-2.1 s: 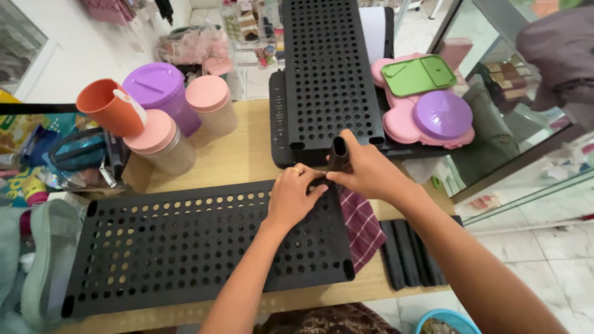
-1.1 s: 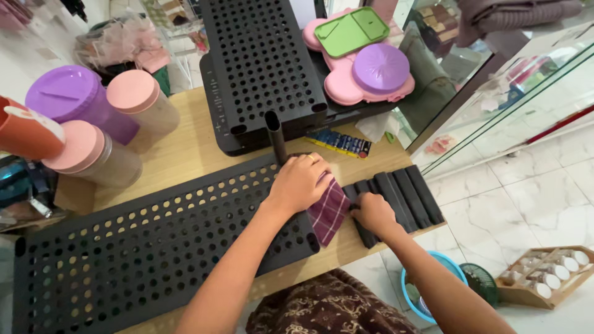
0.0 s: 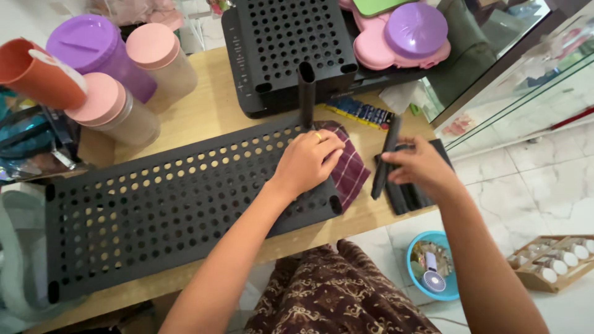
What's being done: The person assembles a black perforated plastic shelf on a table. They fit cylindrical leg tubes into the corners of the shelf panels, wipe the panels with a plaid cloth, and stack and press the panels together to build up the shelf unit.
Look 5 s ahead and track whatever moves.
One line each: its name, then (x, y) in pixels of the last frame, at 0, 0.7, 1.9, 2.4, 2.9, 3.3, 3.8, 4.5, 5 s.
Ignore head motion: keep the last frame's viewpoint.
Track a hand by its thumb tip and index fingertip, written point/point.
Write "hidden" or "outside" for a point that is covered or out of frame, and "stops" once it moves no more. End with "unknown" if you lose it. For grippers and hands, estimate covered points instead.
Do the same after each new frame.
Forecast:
black plastic leg tube: (385, 158) (377, 188) (335, 205) (337, 202) (348, 213) stops
black plastic leg tube: (395, 197) (395, 197) (395, 197) (395, 197) (395, 197) (395, 197) (395, 197) (484, 103) (199, 99)
left hand: (339, 153)/(339, 148) (322, 210)/(328, 183) (318, 211)/(324, 173) (317, 203)/(324, 167) (388, 161)/(390, 146) (547, 196)/(536, 151) (429, 178)/(417, 157) (469, 108)/(452, 68) (70, 84)/(62, 47)
right hand: (387, 158)/(394, 144) (385, 191)/(382, 168) (326, 219)/(340, 202) (326, 218)/(341, 186) (414, 193)/(419, 181) (434, 174)/(429, 163) (414, 189)/(429, 172) (493, 100)/(458, 80) (216, 86)/(191, 56)

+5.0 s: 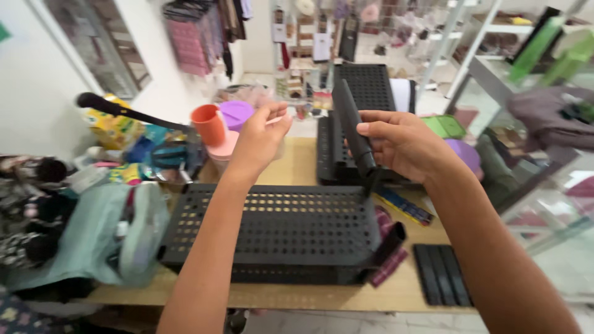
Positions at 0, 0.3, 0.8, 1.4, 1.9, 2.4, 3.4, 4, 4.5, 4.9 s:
black plastic leg tube: (354, 128) (254, 103) (211, 145) (204, 163) (193, 162) (179, 169) (183, 175) stops
left hand: (289, 118)/(285, 106) (198, 136)/(194, 127) (173, 190)/(170, 185) (181, 196)/(173, 182) (180, 196)/(174, 185) (180, 195)/(173, 187) (189, 192)/(184, 191) (406, 159)/(395, 157) (482, 216)/(470, 207) (440, 223)/(430, 218)
right hand: (361, 126)/(346, 118) (250, 107)/(244, 99) (201, 143)/(203, 137) (190, 163)/(205, 151) (175, 167)/(188, 153) (164, 179)/(174, 157) (231, 176)/(234, 161) (415, 145)/(417, 150) (447, 245)/(448, 246) (425, 273)/(431, 262)

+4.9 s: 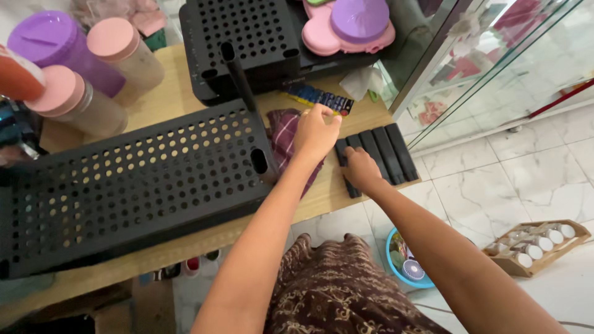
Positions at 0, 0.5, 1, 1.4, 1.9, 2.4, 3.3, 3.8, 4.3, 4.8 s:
black plastic leg tube: (348, 170) (341, 159) (322, 17) outside outside outside outside outside hidden hidden
left hand: (338, 117)/(329, 112) (360, 82)/(348, 73) outside outside outside outside outside outside outside outside
right hand: (343, 169)/(347, 156) (333, 164)/(351, 140) (308, 23)/outside outside outside outside outside outside outside outside

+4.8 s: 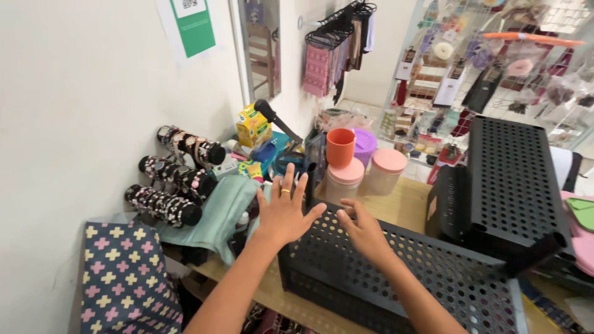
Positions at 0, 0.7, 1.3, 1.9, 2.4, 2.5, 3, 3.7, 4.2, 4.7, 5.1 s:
maroon plaid cloth: outside outside outside (499, 325) (514, 321) (521, 321) (546, 232) (377, 253) (317, 227) (304, 242) (316, 273)
left hand: (322, 208)/(301, 174) (400, 218)/(382, 183) (501, 297)/(484, 264) (492, 304)/(485, 272) (383, 253)/(373, 229) (376, 252)/(366, 228) (369, 246)/(360, 224) (346, 245)/(346, 229) (291, 200)/(278, 174) (290, 205)/(280, 180) (290, 204)/(279, 181)
right hand: (340, 215)/(342, 201) (497, 241)/(511, 221) (575, 301)/(562, 284) outside/(482, 324) outside/(502, 321) outside/(524, 314) (568, 262)/(558, 228) (368, 245)/(388, 221) (301, 223)/(316, 196) (286, 232)/(285, 214) (307, 270)/(308, 246)

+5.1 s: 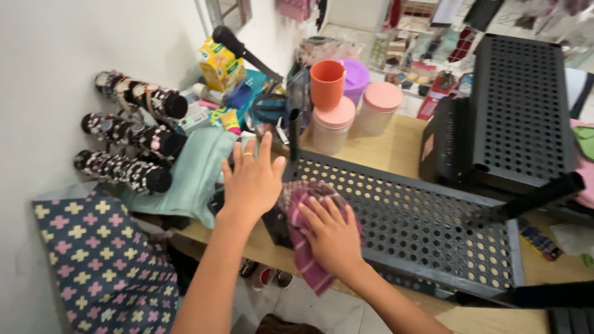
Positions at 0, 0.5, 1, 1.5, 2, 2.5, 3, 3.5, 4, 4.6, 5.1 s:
maroon plaid cloth: (316, 232) (444, 223) (324, 176) (499, 230) (483, 228) (518, 275) outside outside stops
left hand: (281, 160)/(266, 133) (302, 165)/(286, 131) (371, 191)/(371, 161) (423, 209)/(421, 187) (418, 208)/(420, 187) (415, 211)/(419, 191) (488, 245)/(486, 220) (532, 269)/(540, 241) (507, 277)/(527, 250) (511, 202)/(512, 186) (477, 104)/(469, 101)
right hand: (306, 229)/(305, 204) (429, 208)/(459, 193) (322, 185)/(323, 163) (464, 228)/(490, 214) (443, 226)/(467, 209) (455, 285)/(459, 255) (545, 323)/(543, 300) (555, 276)/(557, 259) (543, 247)/(541, 227) (576, 218)/(562, 207) outside

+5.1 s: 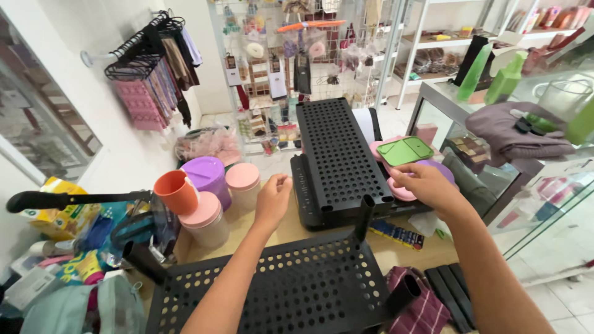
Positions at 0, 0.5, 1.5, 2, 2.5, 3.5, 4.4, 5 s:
black perforated shelf panel: (340, 150) (340, 150) (336, 157) (337, 157) (337, 158) (334, 162) stops
left hand: (288, 180)/(286, 177) (315, 179)/(312, 184) (322, 192)/(315, 193) (321, 192)/(313, 193) (320, 192)/(316, 193) (305, 154)/(310, 161) stops
right hand: (393, 174)/(391, 176) (390, 178)/(388, 181) (369, 186)/(380, 187) (371, 188)/(376, 189) (372, 183)/(374, 187) (362, 138)/(358, 149) (360, 141)/(356, 149) (359, 144)/(357, 153)

